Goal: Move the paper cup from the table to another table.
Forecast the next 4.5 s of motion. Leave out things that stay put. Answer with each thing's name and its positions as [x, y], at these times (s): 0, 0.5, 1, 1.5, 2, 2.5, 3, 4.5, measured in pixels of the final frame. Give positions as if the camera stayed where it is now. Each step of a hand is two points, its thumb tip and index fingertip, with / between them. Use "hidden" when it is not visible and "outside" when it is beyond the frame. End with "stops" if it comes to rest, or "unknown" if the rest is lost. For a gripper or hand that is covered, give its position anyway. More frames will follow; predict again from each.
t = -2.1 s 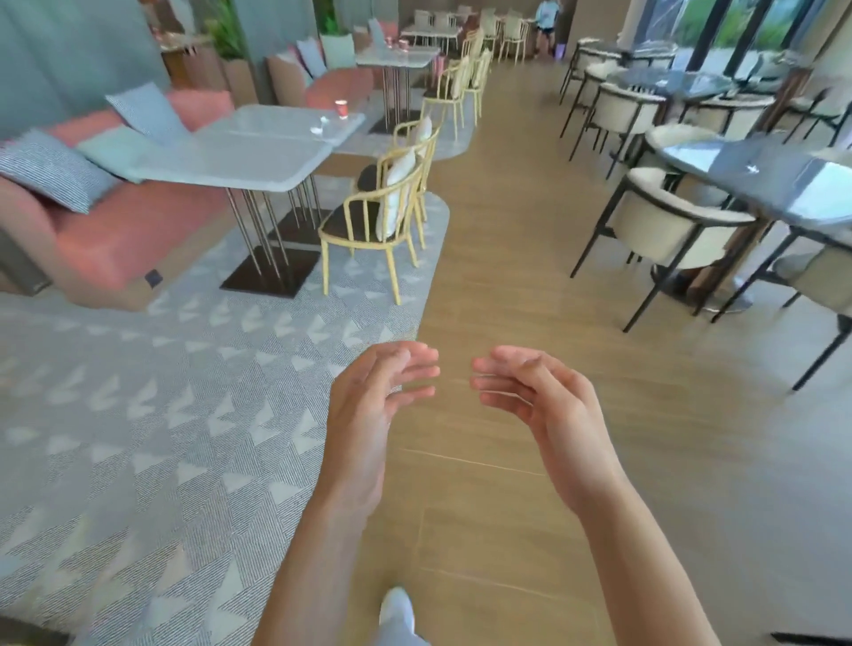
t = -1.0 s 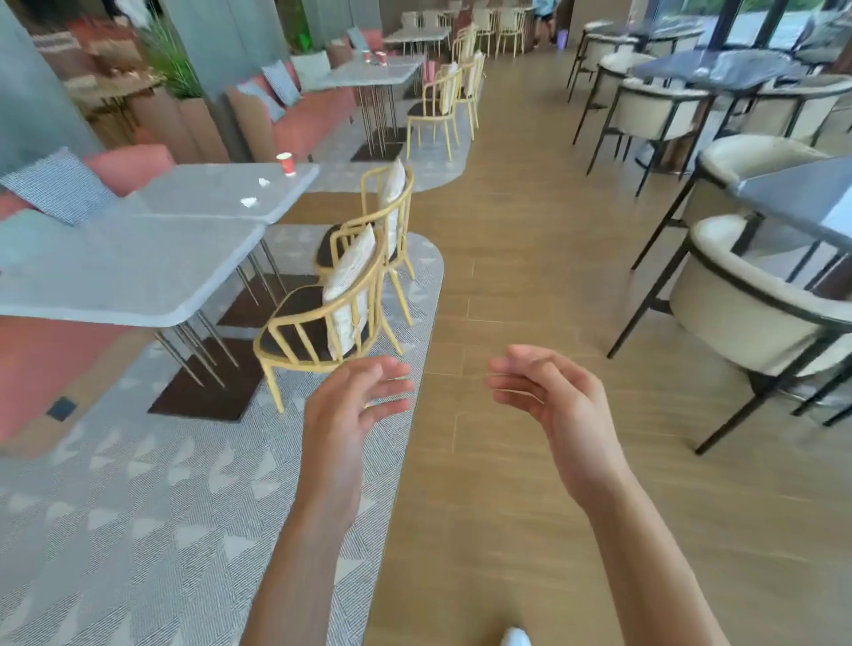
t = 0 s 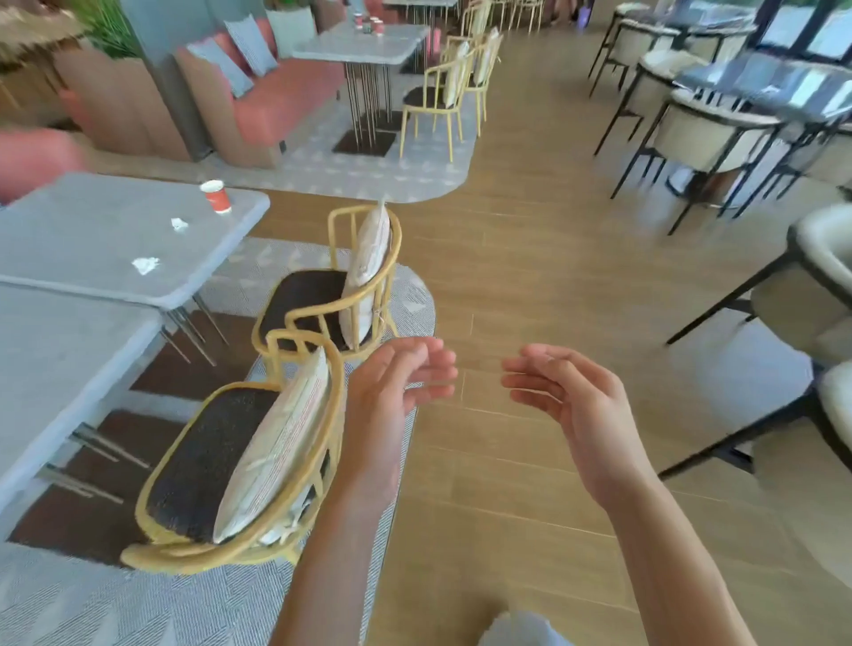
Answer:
left hand: [421, 352]/[443, 350] [437, 168]/[445, 172] [416, 111]/[423, 112] [380, 72]/[385, 74] [347, 55]/[351, 56] [303, 49]/[302, 57] [220, 66]/[223, 61] [220, 174]/[216, 183]
right hand: [539, 359]/[521, 358] [513, 174]/[503, 172] [454, 118]/[446, 120] [412, 85]/[406, 87] [371, 58]/[367, 61] [313, 59]/[309, 60] [232, 63]/[231, 62] [219, 182]/[211, 193]

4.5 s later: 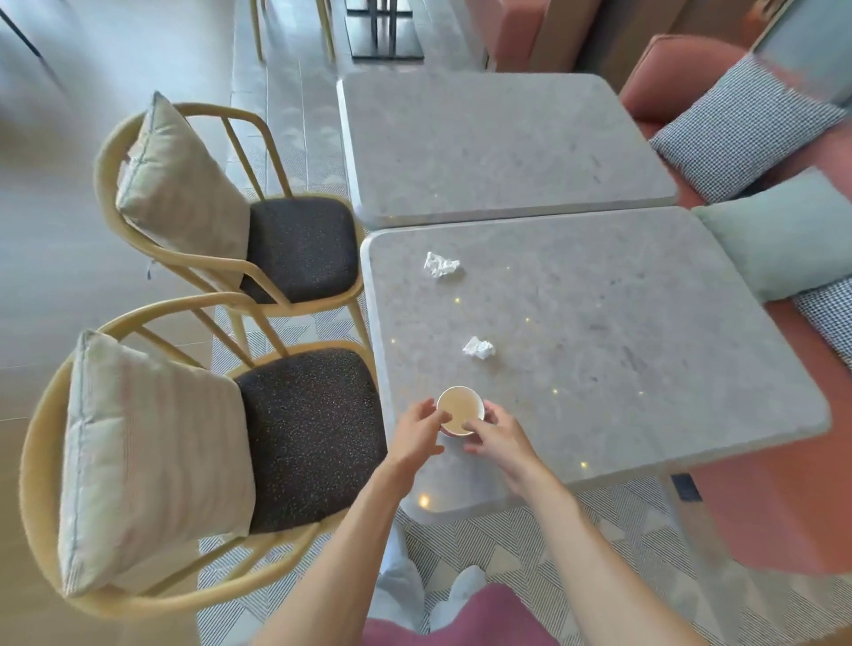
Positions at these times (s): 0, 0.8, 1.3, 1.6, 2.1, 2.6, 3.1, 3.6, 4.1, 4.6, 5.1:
red paper cup: [459, 410] [385, 384] outside outside hidden hidden outside outside outside outside outside
left hand: [446, 417]/[447, 402] [338, 412]/[351, 378] outside unknown
right hand: [462, 426]/[469, 407] [372, 428]/[393, 354] outside outside unknown

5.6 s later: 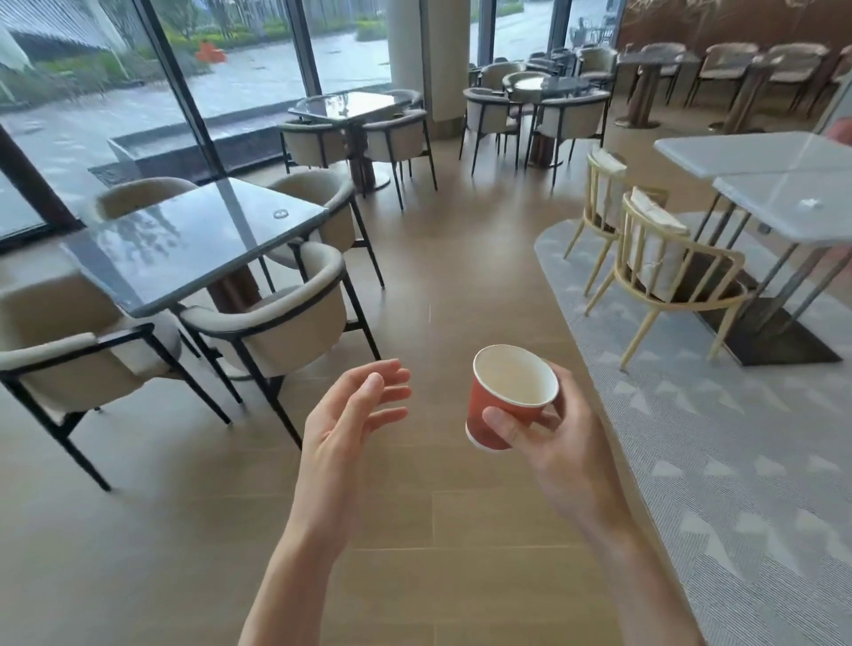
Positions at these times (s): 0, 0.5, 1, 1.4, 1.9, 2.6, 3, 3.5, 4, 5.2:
red paper cup: [509, 396] [470, 236] [462, 151] [489, 122] [501, 99] [501, 72] [520, 65] [542, 63] [575, 53] [640, 41]
left hand: [373, 380]/[402, 369] [405, 222]/[420, 222] [423, 137]/[433, 139] [457, 122]/[464, 119] [474, 99]/[480, 97] [482, 73]/[487, 71] [502, 66]/[507, 64] [529, 60]/[533, 58] [559, 49]/[564, 48] [629, 37]/[633, 40]
right hand: [480, 416]/[517, 361] [455, 245]/[476, 223] [449, 153]/[470, 143] [479, 123]/[494, 117] [495, 100]/[505, 96] [495, 73]/[505, 70] [513, 66]/[523, 63] [536, 64]/[545, 61] [569, 56]/[578, 51] [634, 41]/[643, 39]

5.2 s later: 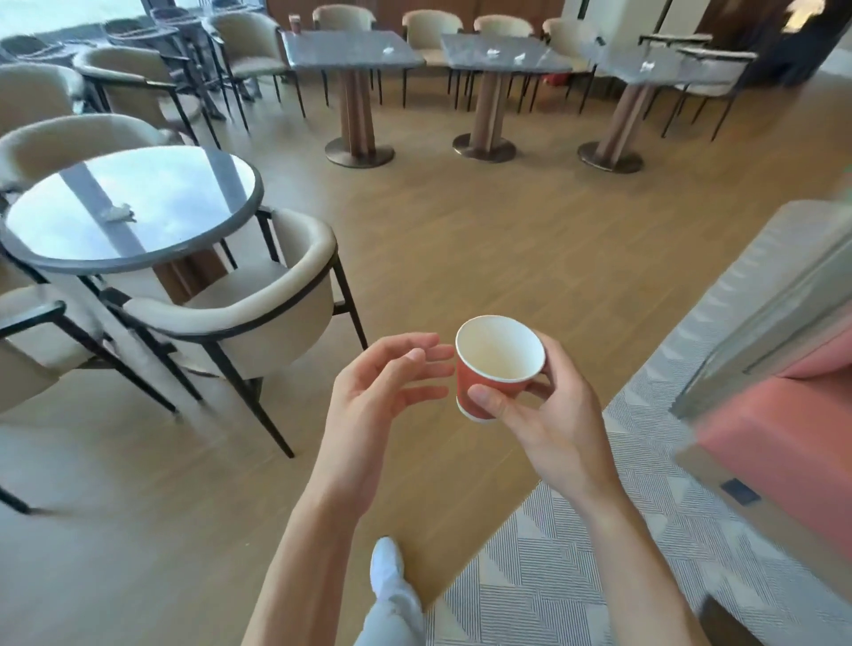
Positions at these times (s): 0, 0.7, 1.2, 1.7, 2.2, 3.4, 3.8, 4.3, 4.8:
red paper cup: [497, 366] [456, 122] [440, 60] [402, 24] [389, 13] outside outside outside outside
left hand: [414, 357]/[437, 345] [407, 125]/[419, 129] [409, 58]/[416, 64] [377, 25]/[383, 30] [373, 12]/[377, 16] outside outside outside outside
right hand: [470, 392]/[501, 333] [444, 139]/[462, 127] [431, 71]/[442, 63] [396, 31]/[405, 27] [383, 18]/[391, 14] outside outside outside outside

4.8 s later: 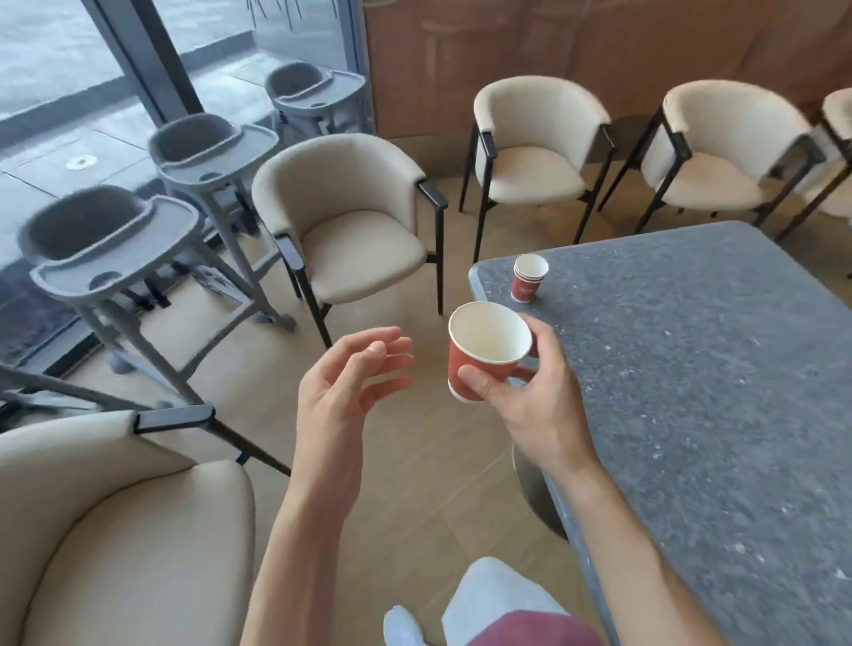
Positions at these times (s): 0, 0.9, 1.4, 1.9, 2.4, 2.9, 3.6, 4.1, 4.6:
red paper cup: [486, 349] [563, 197] [546, 217] [536, 209] [529, 214] hidden hidden hidden hidden
left hand: [380, 351]/[399, 339] [529, 183]/[543, 177] [536, 215]/[544, 219] [537, 229]/[545, 234] [586, 288]/[600, 293] outside unknown
right hand: [459, 372]/[502, 320] [541, 221]/[581, 207] [525, 246]/[564, 245] [529, 261]/[564, 263] [593, 352]/[621, 357] outside unknown

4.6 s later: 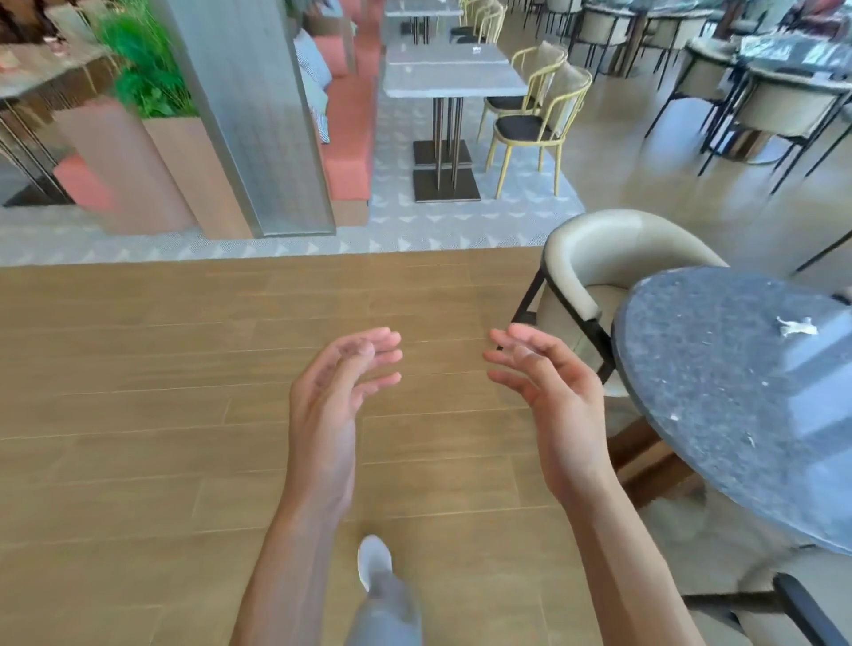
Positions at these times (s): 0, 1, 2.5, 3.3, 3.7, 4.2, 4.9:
left hand: [364, 351]/[388, 340] [456, 76]/[463, 82] [579, 11]/[582, 16] outside outside outside outside
right hand: [519, 351]/[509, 333] [516, 106]/[514, 99] [607, 25]/[606, 27] [678, 1]/[676, 3] outside outside outside

